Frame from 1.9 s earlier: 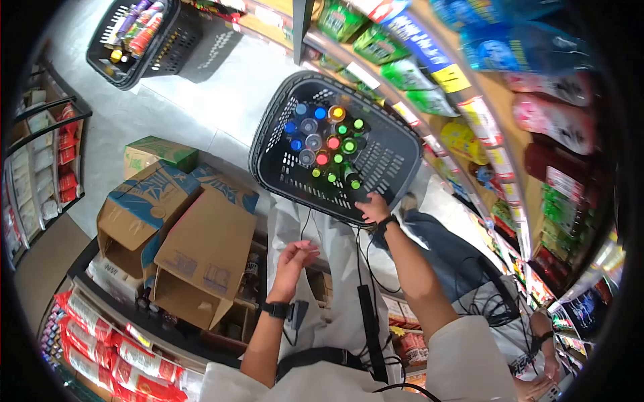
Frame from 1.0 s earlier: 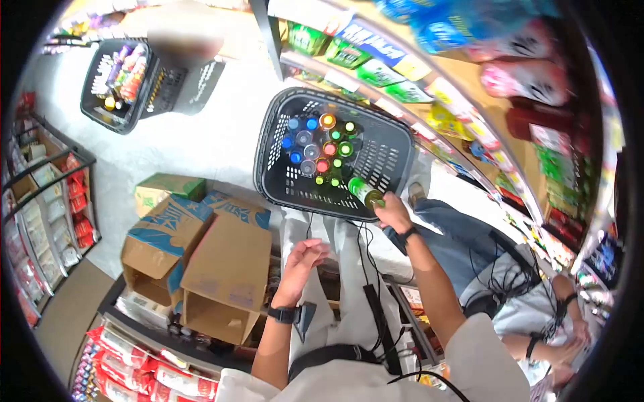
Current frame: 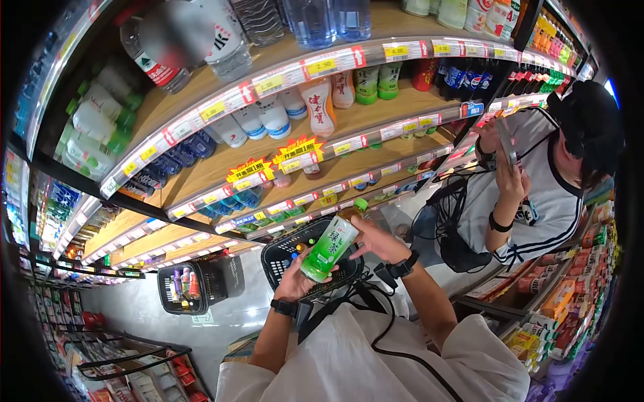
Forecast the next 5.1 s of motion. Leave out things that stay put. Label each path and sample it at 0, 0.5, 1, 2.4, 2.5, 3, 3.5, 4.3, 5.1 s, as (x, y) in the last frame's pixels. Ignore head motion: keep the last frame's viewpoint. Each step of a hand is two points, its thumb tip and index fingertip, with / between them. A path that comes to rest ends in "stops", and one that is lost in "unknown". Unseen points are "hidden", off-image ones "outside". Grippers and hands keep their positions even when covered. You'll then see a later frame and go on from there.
green tea bottle with white-green label: (331, 244) (350, 202) (351, 161) stops
green bottle with pale yellow label: hidden hidden hidden (326, 272) (327, 272) (299, 279) (304, 275) (373, 208) (420, 142)
left hand: (298, 256)/(320, 245) (340, 229)/(342, 211) (294, 256)/(297, 246) (291, 308)/(299, 305) (288, 310)/(295, 306) (272, 304)/(279, 300) (284, 287)/(308, 279) (362, 230)/(363, 210) (304, 252)/(305, 245)
right hand: (354, 219)/(341, 223) (351, 202)/(347, 187) (343, 169)/(347, 159) (325, 276)/(334, 272) (328, 277)/(335, 275) (315, 277)/(316, 271) (334, 226)/(325, 235) (373, 215)/(375, 199) (410, 140)/(414, 134)

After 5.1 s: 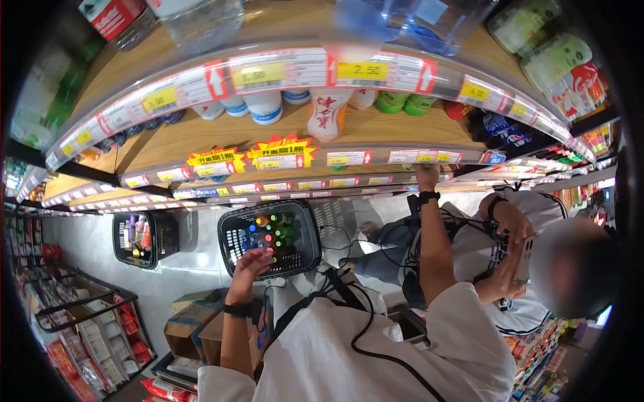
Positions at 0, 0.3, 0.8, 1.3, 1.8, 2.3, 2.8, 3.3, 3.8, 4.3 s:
green tea bottle with white-green label: (278, 243) (278, 243) (278, 243) (280, 241) (261, 256) (253, 299) (332, 269) (359, 228) (372, 171) (359, 161)
left hand: (262, 260)/(265, 251) (255, 271)/(259, 260) (243, 286)/(246, 282) (248, 294)/(252, 292) (239, 291)/(243, 287) (221, 306)/(245, 295) (300, 305)/(306, 275) (329, 256)/(336, 231) (340, 245)/(345, 232) (296, 250)/(300, 239)
right hand: (414, 160)/(421, 155) (418, 159)/(423, 155) (295, 247)/(297, 243) (276, 244)/(284, 240) (267, 256)/(274, 255) (276, 288)/(270, 278) (342, 274)/(351, 245) (351, 243)/(363, 221) (361, 174)/(376, 160) (359, 155)/(366, 147)

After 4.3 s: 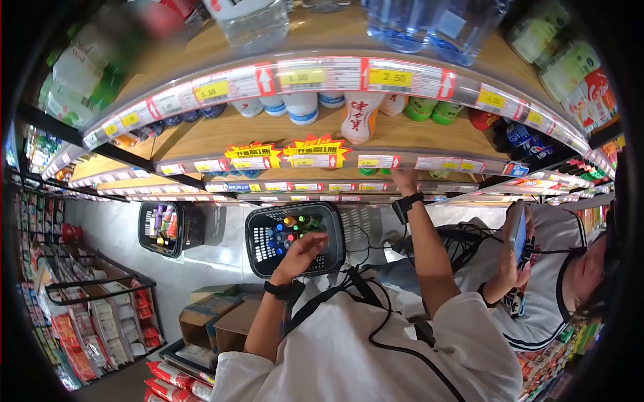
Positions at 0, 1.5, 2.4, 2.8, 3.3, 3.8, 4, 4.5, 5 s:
bright green drink bottle: hidden (303, 236) (291, 273) (334, 258) (369, 243) (389, 226) (408, 202) (429, 174) (431, 174)
left hand: (322, 246)/(327, 236) (270, 279)/(274, 277) (253, 283)/(278, 275) (293, 263)/(321, 259) (330, 240)/(348, 240) (352, 219)/(362, 213) (361, 226)/(369, 220) (293, 234)/(303, 232) (270, 254)/(279, 249)
right hand: (388, 160)/(395, 154) (301, 239)/(304, 235) (312, 239)/(319, 251) (370, 239)/(356, 235) (385, 249)/(384, 232) (392, 237)/(401, 219) (402, 212)/(420, 196) (421, 171)/(436, 163) (424, 156)/(432, 155)

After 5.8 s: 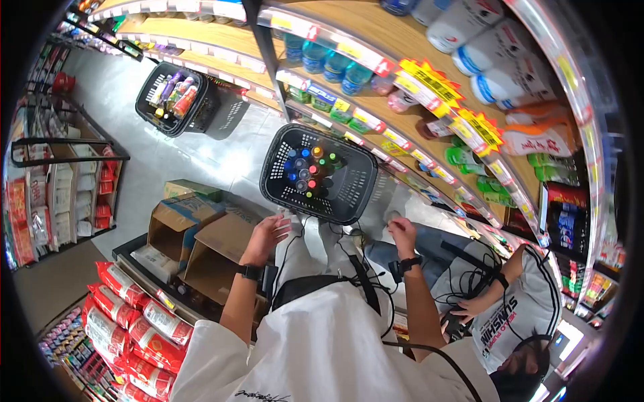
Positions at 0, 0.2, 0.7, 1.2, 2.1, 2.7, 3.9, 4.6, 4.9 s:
red drink bottle with red cap: (312, 184) (312, 184) (312, 184) (314, 181) (382, 259) (456, 258) (532, 247) (565, 213) (553, 198)
left hand: (274, 215)/(283, 214) (262, 213)/(271, 212) (269, 221)/(276, 222) (269, 222)/(275, 223) (341, 224)/(355, 240) (429, 227)/(424, 245) (466, 239)/(481, 225) (439, 207)/(448, 194) (422, 201)/(426, 189)
right hand: (389, 221)/(392, 219) (366, 219)/(368, 217) (310, 186)/(317, 190) (314, 186)/(320, 189) (443, 266)/(423, 267) (479, 273)/(480, 250) (527, 233)/(546, 233) (554, 203)/(567, 209) (546, 193)/(561, 200)

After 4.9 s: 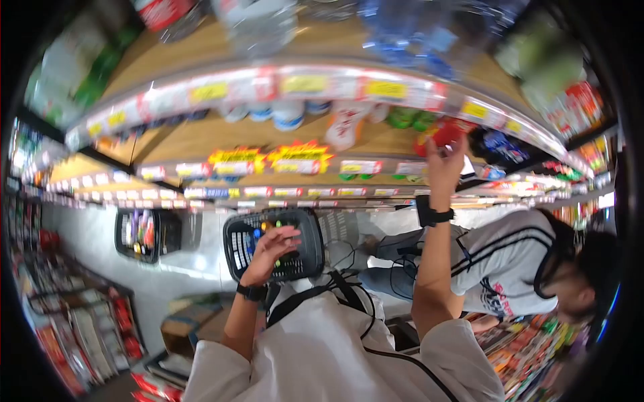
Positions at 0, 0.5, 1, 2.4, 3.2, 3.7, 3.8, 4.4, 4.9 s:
green tea bottle with white-green label: (278, 225) (278, 225) (278, 226) (314, 264) (386, 228) (385, 208) (384, 210) (368, 223) (362, 233)
left hand: (288, 242)/(292, 230) (240, 279)/(244, 273) (247, 290)/(251, 287) (275, 268)/(307, 277) (355, 232)/(360, 225) (364, 218)/(368, 216) (363, 221)/(366, 220) (364, 267)/(367, 250) (357, 273)/(360, 256)
right hand: (428, 140)/(457, 130) (324, 218)/(326, 214) (279, 231)/(274, 221) (349, 270)/(312, 256) (376, 260)/(386, 229) (390, 232)/(384, 218) (388, 234)/(383, 219) (372, 250)/(370, 233) (367, 259)/(372, 251)

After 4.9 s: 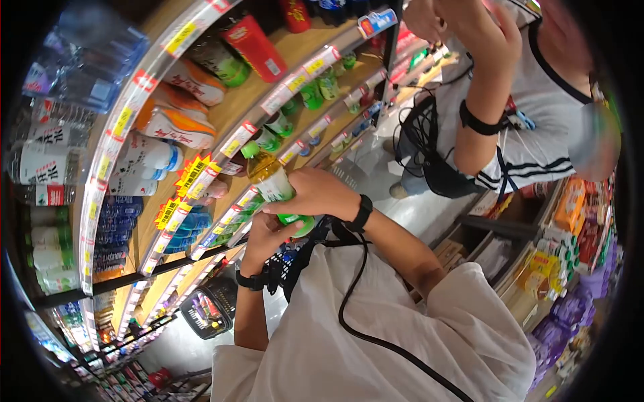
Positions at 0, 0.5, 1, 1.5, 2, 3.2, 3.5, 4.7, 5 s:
green tea bottle with white-green label: (276, 188) (297, 187) (290, 193) (291, 186) (299, 151) hidden hidden hidden hidden
green plum tea bottle with green label: (291, 230) (291, 230) (291, 230) (291, 230) (291, 230) (291, 230) (291, 230) (268, 277) (255, 293)
left hand: (299, 225)/(296, 208) (304, 220)/(299, 198) (296, 215)/(280, 189) (301, 204)/(290, 179) (306, 164)/(292, 144) (262, 285)/(265, 281) (288, 294)/(290, 290) (270, 297)/(277, 288) (241, 319)/(255, 301)
right hand: (270, 212)/(291, 197) (293, 212)/(291, 192) (288, 209)/(282, 189) (296, 193)/(289, 169) (298, 154)/(296, 130) (305, 146)/(306, 140) (300, 223)/(296, 220) (258, 263)/(262, 260) (245, 250)/(247, 252)

